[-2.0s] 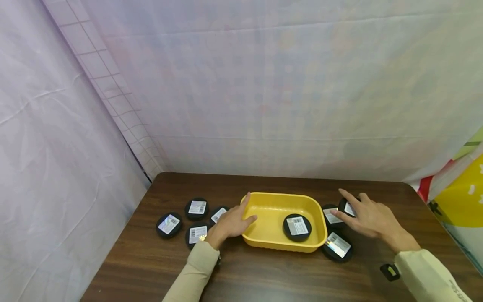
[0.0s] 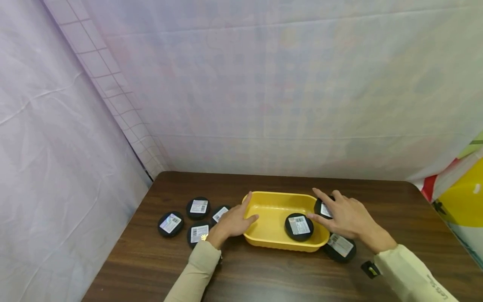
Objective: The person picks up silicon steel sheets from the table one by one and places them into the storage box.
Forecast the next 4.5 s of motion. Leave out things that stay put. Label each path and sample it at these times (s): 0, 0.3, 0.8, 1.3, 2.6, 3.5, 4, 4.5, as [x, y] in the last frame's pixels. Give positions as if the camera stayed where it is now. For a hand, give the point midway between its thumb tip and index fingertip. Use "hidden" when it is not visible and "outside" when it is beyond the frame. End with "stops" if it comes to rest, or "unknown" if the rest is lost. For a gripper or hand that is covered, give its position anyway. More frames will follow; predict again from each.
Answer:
black round disc with white label: [327, 209] [322, 210] [313, 215] [305, 219] [300, 225] [298, 227] [299, 227] [297, 230]
right hand: [316, 200] [311, 203] [303, 210] [295, 214] [290, 219] [290, 220] [290, 220] [294, 213]

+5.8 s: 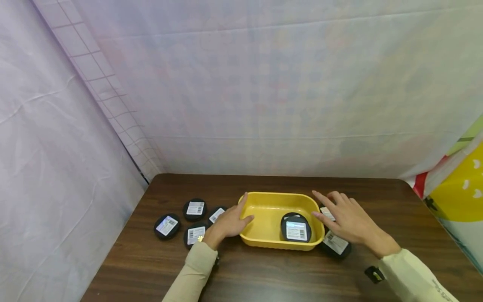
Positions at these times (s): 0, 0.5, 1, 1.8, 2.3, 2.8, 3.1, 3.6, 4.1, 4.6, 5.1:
right hand: [318, 201] [328, 204] [327, 216] [327, 229] [325, 233] [321, 235] [320, 235] stops

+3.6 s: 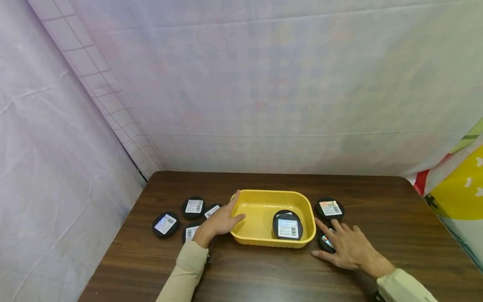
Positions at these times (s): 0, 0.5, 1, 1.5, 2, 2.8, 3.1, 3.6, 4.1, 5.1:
black round disc with white label: [331, 240] [331, 240] [330, 240] [330, 240] [330, 239] [330, 235] [332, 231] [333, 227] [333, 224] [337, 214]
right hand: [318, 233] [318, 231] [318, 231] [318, 230] [318, 229] [318, 225] [320, 222] [321, 219] [322, 216] [326, 206]

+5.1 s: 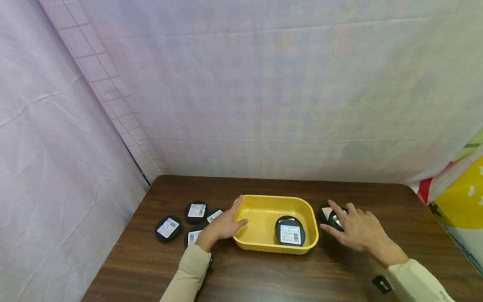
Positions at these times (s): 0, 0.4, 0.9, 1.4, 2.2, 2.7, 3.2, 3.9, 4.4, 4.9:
black round disc with white label: [340, 220] [340, 218] [339, 216] [337, 215] [330, 212] [322, 210] [311, 209] [302, 208] [300, 209] [298, 209]
right hand: [329, 212] [328, 210] [328, 208] [326, 207] [319, 203] [312, 202] [301, 202] [293, 202] [290, 203] [288, 204]

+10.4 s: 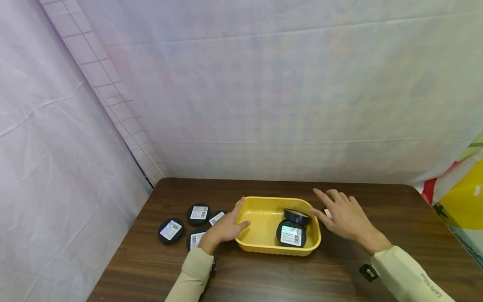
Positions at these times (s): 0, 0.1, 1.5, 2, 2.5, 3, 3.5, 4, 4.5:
right hand: [318, 198] [319, 198] [332, 198] [330, 199] [328, 202] [325, 204] stops

